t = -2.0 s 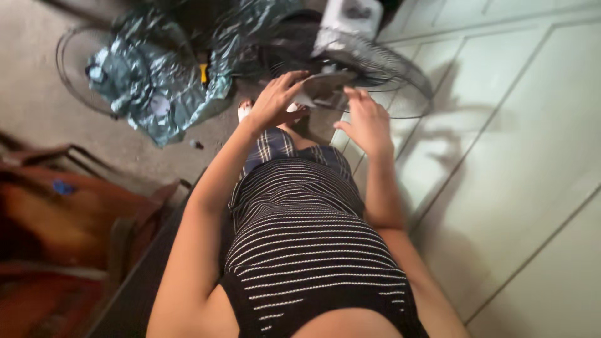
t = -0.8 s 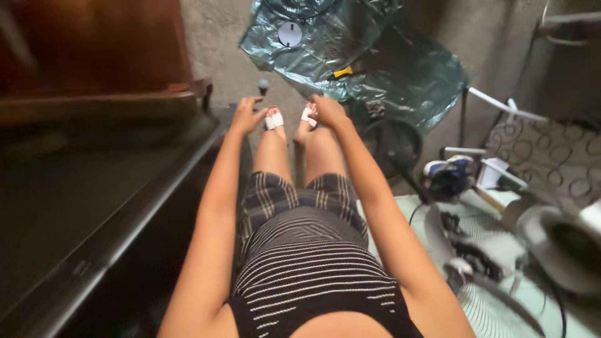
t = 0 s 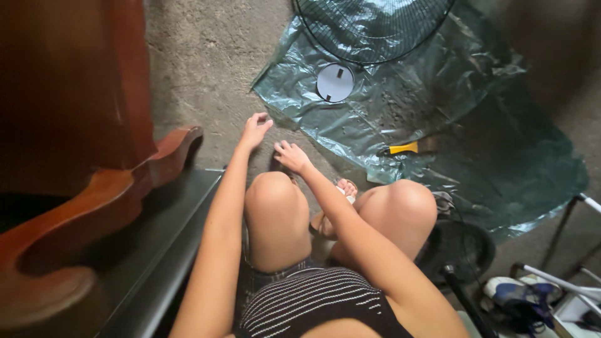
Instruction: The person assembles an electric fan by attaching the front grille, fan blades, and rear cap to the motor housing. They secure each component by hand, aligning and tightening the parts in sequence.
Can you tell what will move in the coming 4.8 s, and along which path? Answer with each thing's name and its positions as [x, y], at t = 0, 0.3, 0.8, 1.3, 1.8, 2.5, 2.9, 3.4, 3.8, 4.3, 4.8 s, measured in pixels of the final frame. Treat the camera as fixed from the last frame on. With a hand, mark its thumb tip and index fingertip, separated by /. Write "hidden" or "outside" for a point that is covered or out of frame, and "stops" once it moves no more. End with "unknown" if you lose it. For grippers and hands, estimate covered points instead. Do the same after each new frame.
round grey blade cap: [278, 151] [306, 135] [405, 207] outside outside outside outside outside outside outside outside
left hand: [273, 119]/[266, 111] [287, 129]/[281, 120] [361, 211]/[356, 184] outside unknown
right hand: [276, 158]/[273, 156] [303, 137]/[307, 125] [427, 217]/[424, 202] outside outside outside outside outside outside outside outside

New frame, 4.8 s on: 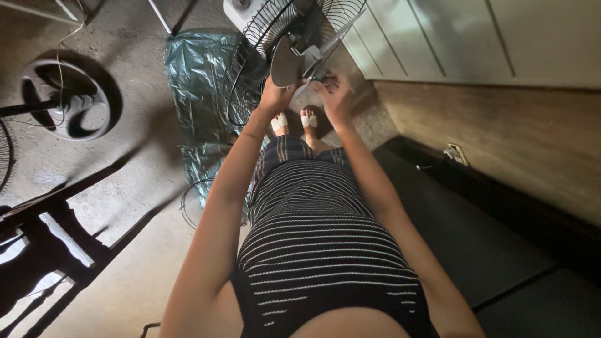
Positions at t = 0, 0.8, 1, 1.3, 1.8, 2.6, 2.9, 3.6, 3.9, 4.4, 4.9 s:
left hand: [303, 83]/[299, 71] [306, 82]/[299, 69] [308, 79]/[298, 63] [308, 78]/[296, 59] [308, 79]/[297, 64] stops
right hand: [315, 82]/[328, 69] [326, 66]/[315, 82] [327, 65]/[323, 66] [315, 80]/[325, 67] [325, 68]/[317, 78] [316, 77]/[325, 71] [319, 76]/[328, 65] [320, 80]/[322, 72] [317, 84]/[325, 73] [325, 75]/[327, 72] [314, 89]/[331, 77]

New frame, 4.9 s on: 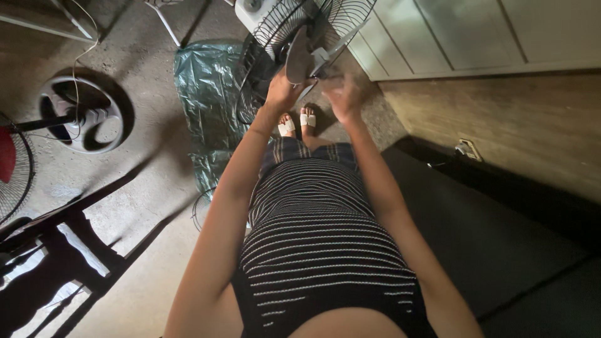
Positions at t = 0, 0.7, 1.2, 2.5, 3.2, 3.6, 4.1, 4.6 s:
right hand: [322, 88]/[338, 76] [324, 83]/[333, 70] [331, 70]/[318, 87] [330, 73]/[330, 73] [335, 65]/[319, 82] [319, 86]/[331, 75] [315, 83]/[327, 76] [324, 75]/[322, 79]

